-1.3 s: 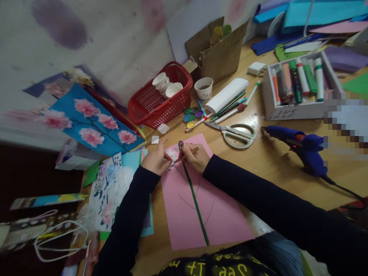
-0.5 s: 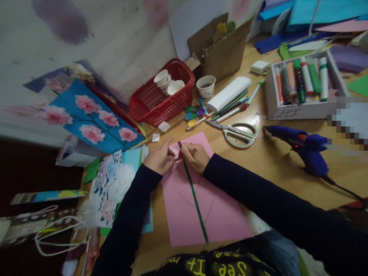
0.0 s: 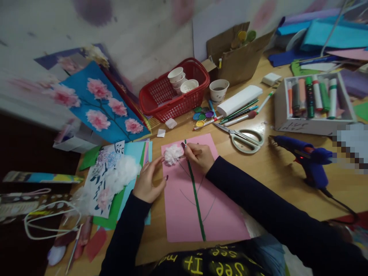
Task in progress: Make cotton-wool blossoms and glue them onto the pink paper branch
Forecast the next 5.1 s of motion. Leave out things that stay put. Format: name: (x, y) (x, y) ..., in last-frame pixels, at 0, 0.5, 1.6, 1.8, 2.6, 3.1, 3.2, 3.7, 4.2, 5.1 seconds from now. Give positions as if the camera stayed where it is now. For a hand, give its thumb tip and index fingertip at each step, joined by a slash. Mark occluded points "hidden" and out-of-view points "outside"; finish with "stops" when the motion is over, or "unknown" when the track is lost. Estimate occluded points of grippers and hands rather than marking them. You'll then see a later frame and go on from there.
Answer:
wooden pencil: (192, 153) (184, 149) (195, 148) (198, 145) (199, 145) (200, 144) (199, 145) (189, 161) stops
small white tissue piece: hidden hidden hidden hidden hidden hidden (116, 165) (173, 176) stops
left hand: (168, 177)/(163, 157) (176, 186)/(162, 157) (98, 201)/(100, 211) (75, 190)/(79, 203) (115, 164)/(114, 158) (108, 164)/(101, 156) (119, 168)/(116, 157) (175, 173)/(169, 158) (176, 174)/(171, 158) (179, 178)/(173, 160)
right hand: (185, 146)/(189, 158) (176, 141)/(184, 154) (198, 127)/(195, 144) (198, 128)/(194, 144) (198, 128)/(194, 143) (201, 126)/(198, 142) (198, 128)/(196, 144) (183, 144)/(184, 164) stops

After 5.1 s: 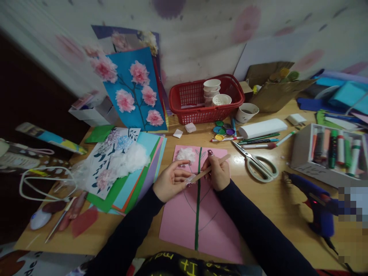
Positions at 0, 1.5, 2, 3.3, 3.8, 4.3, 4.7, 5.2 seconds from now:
wooden pencil: (209, 169) (210, 170) (210, 161) (211, 161) (211, 161) (210, 160) (217, 159) (217, 159)
small white tissue piece: (190, 180) (190, 179) (187, 165) (193, 160) hidden hidden hidden hidden
left hand: (194, 184)/(190, 164) (192, 181)/(185, 163) (189, 173)/(184, 157) (188, 161)/(193, 145) (175, 169)/(180, 154) (166, 177)/(172, 171) (125, 166)/(131, 161) (111, 157)/(109, 151)
right hand: (209, 151)/(203, 169) (218, 150)/(207, 167) (211, 150)/(203, 160) (209, 151)/(204, 163) (211, 151)/(204, 161) (210, 150)/(203, 160) (220, 145)/(213, 157) (218, 146)/(213, 157)

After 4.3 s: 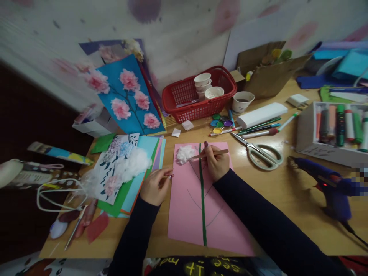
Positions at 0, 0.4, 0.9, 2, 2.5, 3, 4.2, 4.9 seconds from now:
wooden pencil: (208, 155) (214, 153) (215, 153) (215, 154) (216, 158) (196, 171) (198, 169) (199, 169)
small white tissue piece: hidden hidden hidden hidden (135, 169) (173, 176) (179, 178) (178, 179)
left hand: (167, 176)/(172, 170) (126, 170)/(132, 165) (114, 164)/(111, 159) (117, 165)/(100, 158) (133, 168)/(123, 158) (169, 171)/(165, 161) (178, 176)/(176, 166) (177, 177)/(177, 166)
right hand: (207, 145)/(202, 155) (215, 138)/(211, 151) (214, 139)/(210, 151) (215, 141)/(210, 153) (215, 144)/(209, 157) (193, 157)/(190, 171) (195, 157)/(193, 172) (195, 156)/(193, 170)

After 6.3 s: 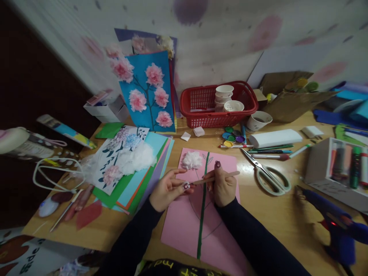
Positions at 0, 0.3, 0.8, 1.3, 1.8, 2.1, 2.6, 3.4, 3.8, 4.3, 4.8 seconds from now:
wooden pencil: (214, 179) (214, 175) (220, 167) (218, 166) (219, 166) (217, 166) (215, 167) (214, 167) (213, 165) (213, 166) (218, 171)
small white tissue piece: (189, 186) (169, 173) (183, 169) (194, 166) (195, 163) (195, 163) (194, 163) hidden hidden hidden hidden
left hand: (189, 185)/(185, 173) (170, 174)/(165, 163) (185, 173)/(174, 156) (196, 171)/(192, 156) (194, 165)/(194, 152) (193, 165)/(193, 152) (193, 166)/(194, 153) (181, 173)/(186, 165) (164, 188)/(167, 181) (163, 187)/(163, 189) (162, 188)/(161, 186)
right hand: (215, 163)/(204, 178) (223, 165)/(204, 175) (225, 157)/(212, 168) (220, 157)/(209, 164) (220, 158)/(208, 166) (217, 159)/(206, 166) (216, 160)/(205, 167) (213, 159)/(204, 166) (213, 157)/(204, 164) (215, 157)/(205, 164) (223, 158)/(211, 167)

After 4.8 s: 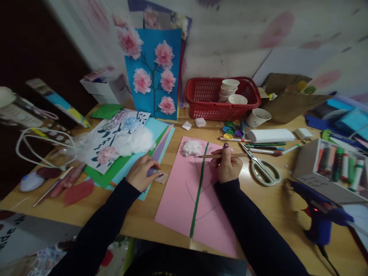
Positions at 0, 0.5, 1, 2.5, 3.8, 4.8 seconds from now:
wooden pencil: (220, 156) (225, 156) (213, 164) (202, 170) (204, 182) (207, 183)
thin white tissue square: (162, 177) (189, 154) (194, 163) (169, 187) (193, 184) (196, 178)
left hand: (160, 171)/(159, 169) (189, 154)/(181, 148) (195, 159)/(187, 148) (171, 183)/(167, 175) (193, 187)/(191, 166) (188, 179)/(190, 161)
right hand: (226, 144)/(212, 154) (234, 148)/(220, 152) (221, 153)/(209, 160) (204, 169)/(196, 168) (194, 183)/(191, 180) (199, 183)/(195, 178)

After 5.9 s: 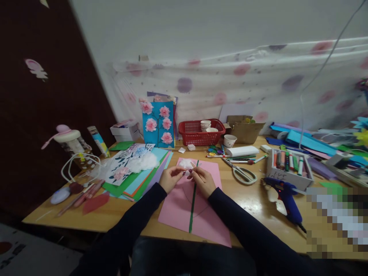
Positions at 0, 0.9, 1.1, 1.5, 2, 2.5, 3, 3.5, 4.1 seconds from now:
wooden pencil: (197, 174) (194, 175) (196, 174) (203, 162) (205, 165) (208, 164) (204, 166) stops
thin white tissue square: (187, 174) (185, 173) (188, 172) (181, 166) (186, 165) (191, 165) (190, 164) (191, 165) hidden
left hand: (185, 174)/(186, 171) (184, 174)/(183, 165) (187, 178)/(184, 165) (178, 169)/(177, 160) (184, 168)/(186, 157) (188, 168)/(191, 160) (188, 167)/(192, 160) (188, 167)/(192, 157) (184, 182)/(181, 160)
right hand: (191, 172)/(189, 176) (188, 173)/(186, 176) (190, 171)/(186, 176) (201, 159)/(197, 160) (202, 157)/(197, 166) (206, 156)/(199, 166) (203, 158)/(197, 168) (200, 160)/(198, 171) (203, 159)/(198, 167)

